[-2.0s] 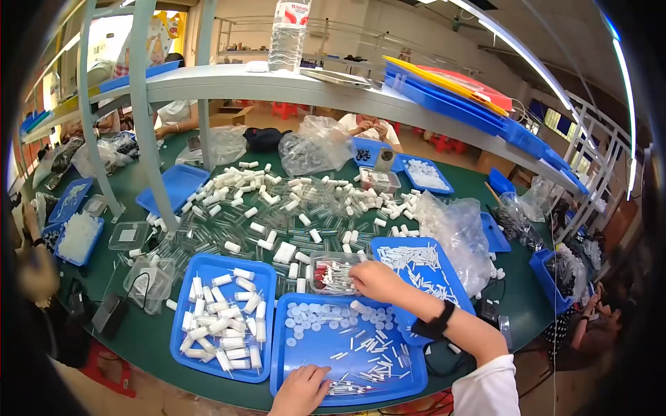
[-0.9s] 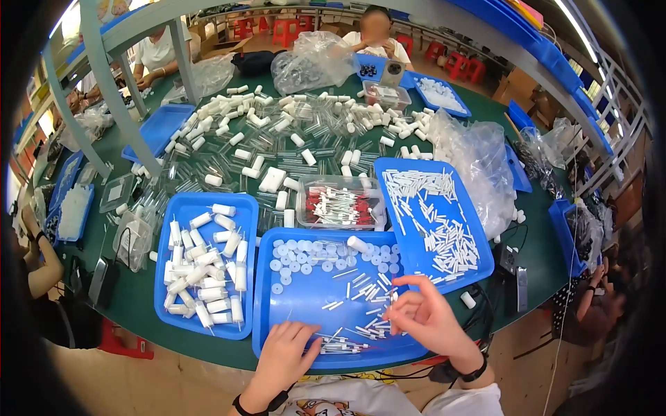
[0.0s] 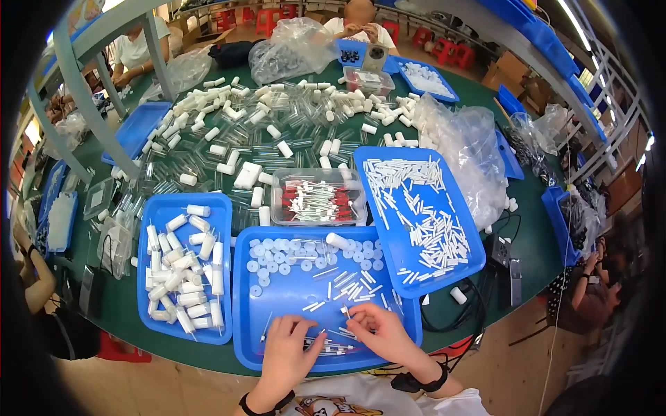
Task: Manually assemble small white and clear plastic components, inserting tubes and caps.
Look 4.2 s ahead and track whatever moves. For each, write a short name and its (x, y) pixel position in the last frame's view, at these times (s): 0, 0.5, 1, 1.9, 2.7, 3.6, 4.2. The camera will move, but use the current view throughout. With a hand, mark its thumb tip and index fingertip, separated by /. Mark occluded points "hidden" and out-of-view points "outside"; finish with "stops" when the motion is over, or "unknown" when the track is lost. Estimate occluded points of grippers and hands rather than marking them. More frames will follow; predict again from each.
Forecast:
translucent round cap: hidden hidden hidden (357, 337) (352, 334) (347, 350) (348, 358)
thin rod with white collar and red wire: hidden (315, 337) (311, 335) (333, 358) (345, 359) (341, 357) (344, 365)
thin rod with white collar and red wire: (349, 316) (342, 313) (334, 313) stops
left hand: (321, 339)/(313, 328) (318, 340)/(311, 336) (316, 340)/(308, 334) (327, 366)/(327, 338) (341, 368)/(348, 342) (337, 362)/(339, 348) (337, 366)/(343, 364)
right hand: (349, 326)/(348, 315) (344, 324)/(346, 311) (352, 296)/(353, 275) (364, 346)/(359, 329) (358, 343)/(355, 331) (349, 358)/(337, 336) (350, 367)/(338, 349)

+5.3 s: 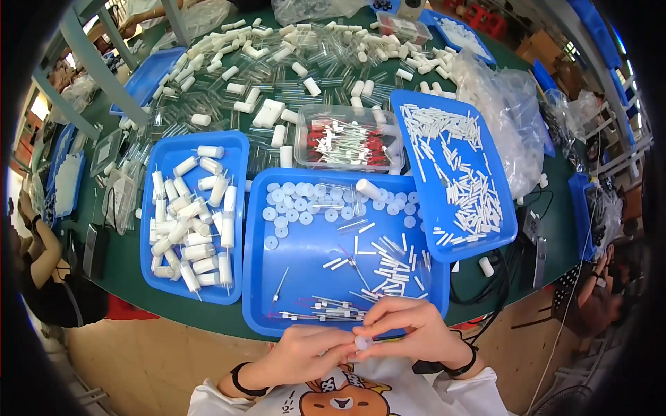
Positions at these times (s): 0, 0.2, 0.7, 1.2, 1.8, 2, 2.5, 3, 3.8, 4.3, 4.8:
translucent round cap: (363, 341) (368, 338) (416, 285) (408, 290) (402, 291) (403, 290) (401, 291) (400, 295) (406, 284) (403, 281) (412, 297)
translucent round cap: (271, 242) (271, 242) (271, 242) (271, 242) (271, 242) (284, 254) (325, 287) (353, 303) (309, 274) stops
thin rod with white collar and red wire: hidden hidden (401, 306) (397, 306) (403, 312) (407, 311) (399, 311) (387, 316) (399, 307) (388, 302) (389, 304)
left hand: (351, 347)/(357, 340) (357, 345)/(364, 336) (335, 296)/(337, 286) (324, 300)/(343, 289) (291, 270)/(292, 237) (282, 267)/(287, 240) (325, 297)/(321, 274) (345, 309)/(355, 292) (366, 301)/(369, 294) (345, 294)/(346, 284) (345, 317)/(349, 308)
right hand: (366, 353)/(357, 333) (367, 351)/(359, 329) (417, 289)/(407, 279) (406, 297)/(400, 280) (403, 295)/(391, 284) (406, 293)/(392, 281) (403, 299)/(389, 282) (399, 305)/(391, 283) (407, 293)/(398, 277) (403, 293)/(399, 272) (406, 314)/(410, 283)

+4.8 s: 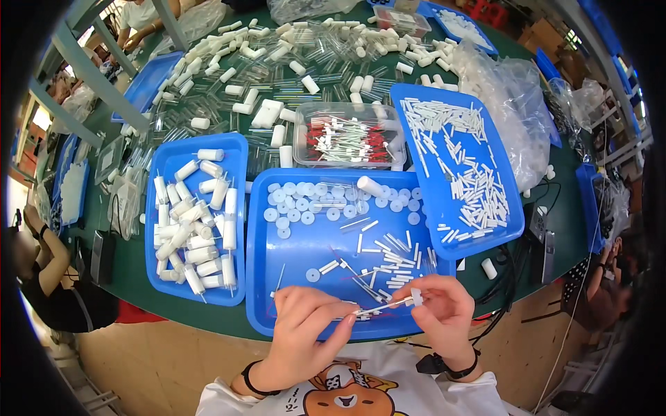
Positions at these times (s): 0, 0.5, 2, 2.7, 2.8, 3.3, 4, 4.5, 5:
translucent round cap: (416, 297) (414, 294) (370, 317) (339, 289) (333, 286) (338, 278) (379, 294) (383, 250) (354, 211)
thin rod with white collar and red wire: (392, 305) (390, 303) (354, 322) (330, 294) (325, 290) (320, 284) (358, 300) hidden hidden
short thin white tube: (361, 312) (361, 312) (346, 323) (322, 304) (319, 301) (305, 288) (339, 304) hidden hidden
left hand: (348, 318)/(352, 309) (348, 318)/(352, 311) (360, 330)/(359, 318) (323, 305)/(321, 300) (319, 300)/(317, 296) (318, 294)/(317, 288) (353, 305)/(350, 298) (355, 297)/(358, 285) (342, 296)/(344, 290)
right hand: (410, 314)/(413, 283) (406, 312)/(409, 280) (386, 324)/(380, 332) (375, 301)/(363, 291) (378, 297)/(368, 285) (377, 298)/(372, 283) (375, 308)/(366, 277) (382, 263)/(380, 245) (358, 222)/(358, 201)

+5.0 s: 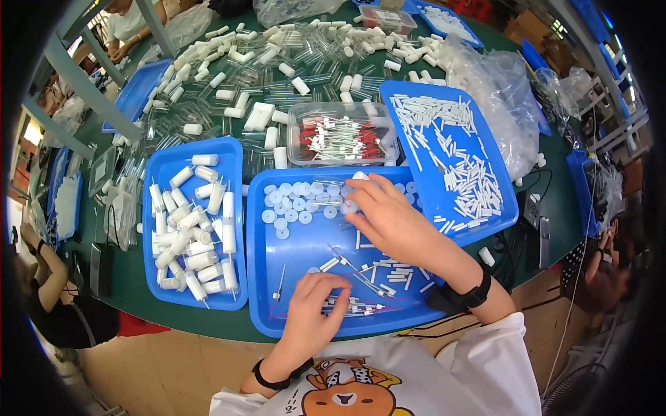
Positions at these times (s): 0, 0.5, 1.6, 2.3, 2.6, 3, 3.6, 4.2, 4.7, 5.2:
white plastic cylinder: (361, 179) (360, 189) (335, 304) (335, 308) (341, 310) (342, 306) (355, 304) (344, 309) (361, 273) (364, 248)
translucent round cap: (350, 208) (360, 203) (356, 307) (380, 283) (382, 283) (361, 308) (357, 294) (362, 301) (380, 265) (371, 242)
thin rod with white collar and red wire: hidden hidden (349, 321) (374, 299) (374, 307) (361, 325) (357, 326) (331, 317) (349, 284) hidden
short thin white tube: hidden hidden (349, 322) (365, 316) (372, 314) (361, 330) hidden hidden hidden hidden
left hand: (344, 293)/(345, 286) (347, 296)/(348, 289) (329, 311)/(327, 281) (336, 321)/(332, 294) (342, 323)/(336, 293) (351, 318)/(344, 289) (352, 314)/(350, 285) (345, 317)/(338, 301) (311, 265)/(294, 237) (313, 271)/(306, 252)
right hand: (354, 218)/(353, 198) (363, 216)/(362, 197) (361, 324)/(335, 295) (384, 287)/(358, 273) (381, 295)/(362, 272) (357, 320)/(351, 299) (349, 307)/(348, 285) (357, 319)/(347, 291) (355, 287)/(351, 267) (362, 259)/(365, 239)

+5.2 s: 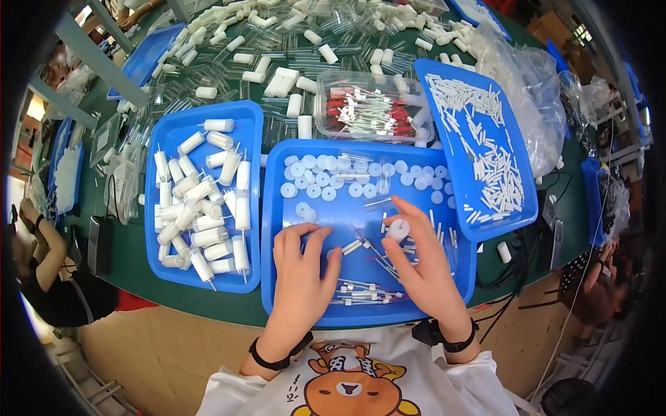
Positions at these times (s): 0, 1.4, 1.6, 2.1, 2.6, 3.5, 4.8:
white plastic cylinder: (395, 233) (406, 295) (404, 299) (388, 317) (378, 320) (361, 315) (367, 321)
translucent round cap: (400, 227) (428, 293) (426, 292) (393, 298) (382, 305) hidden hidden
left hand: (333, 253)/(328, 232) (378, 309)/(386, 279) (376, 317)/(385, 291) (388, 345)/(407, 321) (368, 313)/(396, 292) (354, 288)/(377, 284) (366, 298)/(370, 328)
right hand: (389, 243)/(393, 222) (395, 308)/(402, 285) (389, 316)/(397, 289) (394, 328)/(399, 288) (383, 318)/(391, 300) (354, 340)/(371, 298) (357, 340)/(372, 302)

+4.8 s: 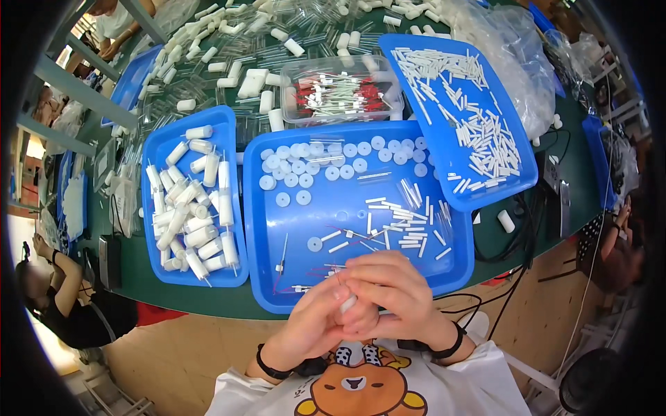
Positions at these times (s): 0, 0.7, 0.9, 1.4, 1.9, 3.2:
white plastic cylinder: (348, 304) (338, 322) (333, 344) (332, 324) (336, 326) (326, 333)
translucent round cap: hidden (337, 317) (332, 337) (332, 320) (336, 322) (324, 329)
left hand: (343, 280)/(352, 311) (337, 325)/(355, 325) (334, 343)/(346, 351) (339, 323)/(340, 335) (342, 324)/(354, 326) (326, 334)/(338, 331)
right hand: (344, 325)/(349, 283) (358, 330)/(365, 281) (356, 362)/(355, 331) (317, 344)/(323, 318) (325, 341)/(328, 317) (314, 348)/(317, 327)

